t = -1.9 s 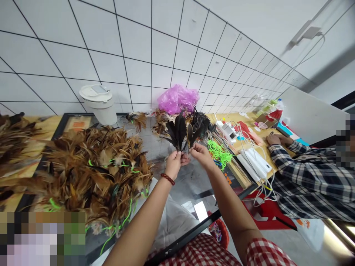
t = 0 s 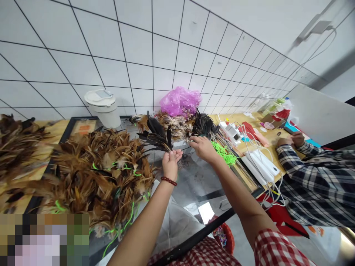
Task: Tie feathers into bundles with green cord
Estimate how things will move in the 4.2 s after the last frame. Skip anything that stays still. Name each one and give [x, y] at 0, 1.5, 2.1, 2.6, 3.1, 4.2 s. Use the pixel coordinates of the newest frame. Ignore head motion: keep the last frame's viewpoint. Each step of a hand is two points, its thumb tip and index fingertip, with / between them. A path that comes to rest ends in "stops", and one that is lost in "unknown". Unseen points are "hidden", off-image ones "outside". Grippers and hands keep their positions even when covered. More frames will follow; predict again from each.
bunch of black feathers: [159, 137] [184, 138] [166, 135] [164, 136] [181, 136] [168, 133]
right hand: [192, 146]/[189, 146] [192, 145]/[192, 148] [202, 137]/[205, 138] [206, 138]/[209, 144] [187, 145]/[190, 150] [205, 140]/[207, 140]

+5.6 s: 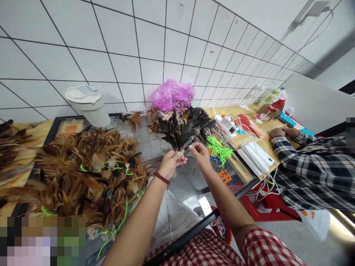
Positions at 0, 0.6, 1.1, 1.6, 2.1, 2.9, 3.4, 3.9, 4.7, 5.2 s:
bunch of black feathers: [177, 135] [179, 137] [169, 137] [175, 135] [199, 142] [204, 196] [187, 193] stops
left hand: [183, 151]/[180, 156] [186, 154]/[184, 156] [184, 153]/[182, 153] [186, 154]/[184, 156] [192, 166]/[188, 169] [189, 165]/[188, 168] [188, 164]/[185, 165] [183, 162]/[180, 165] [181, 163]/[181, 164] [180, 164]/[180, 163]
right hand: [189, 147]/[189, 149] [185, 154]/[187, 147] [181, 164]/[185, 142] [182, 159]/[186, 141] [191, 165]/[181, 161] [190, 181]/[190, 181] [191, 166]/[189, 163] [183, 163]/[184, 161] [185, 163]/[184, 161] [182, 167]/[182, 164]

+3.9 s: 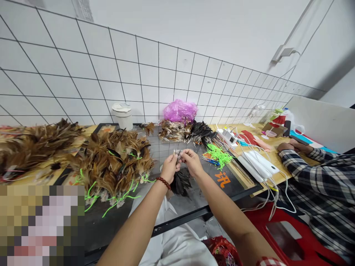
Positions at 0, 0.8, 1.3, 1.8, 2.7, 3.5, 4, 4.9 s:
bunch of black feathers: [181, 180] [182, 182] [181, 181] [181, 181] [181, 181] [184, 184] [186, 185] hidden
small tuft of dark brown feathers: hidden hidden hidden [200, 155] [194, 164] stops
right hand: [181, 153]/[183, 154] [182, 153]/[182, 154] [179, 156]/[180, 156] [209, 141]/[211, 143] [195, 140]/[197, 145] [214, 145]/[211, 146] [202, 157]/[197, 158] [197, 168]/[197, 169]

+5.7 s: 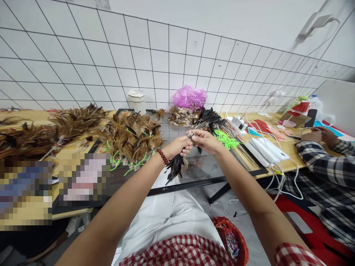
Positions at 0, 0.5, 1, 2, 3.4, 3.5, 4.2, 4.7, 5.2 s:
bunch of black feathers: [176, 163] [174, 160] [166, 151] [175, 149] [179, 140] [183, 133] [180, 133] stops
green cord: hidden hidden hidden hidden [187, 130] [187, 133] [184, 150] stops
left hand: [195, 140]/[188, 144] [185, 133]/[185, 139] [180, 138]/[178, 141] [183, 136]/[183, 141] [187, 127]/[188, 129] [188, 128]/[189, 130] [183, 138]/[182, 140] [183, 143]/[181, 148] [183, 139]/[181, 144]
right hand: [192, 139]/[188, 135] [184, 132]/[183, 132] [179, 134]/[179, 136] [184, 130]/[184, 132] [193, 124]/[193, 126] [195, 124]/[195, 126] [183, 142]/[187, 143] [182, 139]/[183, 141] [182, 140]/[183, 143]

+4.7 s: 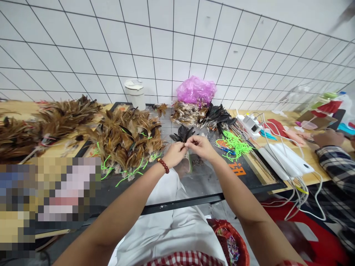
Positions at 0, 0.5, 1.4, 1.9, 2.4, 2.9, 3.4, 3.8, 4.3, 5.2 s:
bunch of black feathers: [183, 135] [183, 134] [182, 135] [186, 133] [179, 133] [174, 132] [180, 122] [171, 122] [178, 122] [178, 130]
green cord: [189, 159] [188, 158] [189, 159] [187, 153] [188, 158] [186, 154] [187, 153] [184, 151] [186, 152] [188, 156]
left hand: [188, 147]/[184, 153] [188, 143]/[185, 149] [184, 148]/[186, 148] [178, 144]/[181, 146] [187, 144]/[184, 148] [183, 143]/[181, 145] [185, 141]/[184, 143] [183, 140]/[180, 144] [186, 141]/[181, 144] [186, 148]/[187, 144]

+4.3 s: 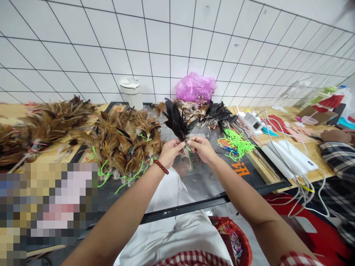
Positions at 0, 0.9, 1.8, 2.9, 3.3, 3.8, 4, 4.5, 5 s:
bunch of black feathers: [179, 123] [178, 130] [197, 132] [197, 133] [194, 133] [193, 135] [192, 135] [187, 133] [183, 130]
green cord: [188, 154] [190, 158] [189, 154] [189, 154] [188, 153] [188, 158] [189, 159] [190, 161] [188, 156]
left hand: [187, 143]/[182, 145] [188, 149]/[189, 145] [184, 146]/[186, 146] [189, 148]/[186, 147] [181, 145]/[181, 147] [181, 140]/[181, 142] [179, 140]/[179, 143] [181, 142]/[180, 145] [181, 149]/[182, 140]
right hand: [187, 142]/[189, 143] [190, 139]/[191, 142] [188, 140]/[189, 143] [186, 142]/[186, 143] [187, 140]/[188, 143] [187, 145]/[186, 147] stops

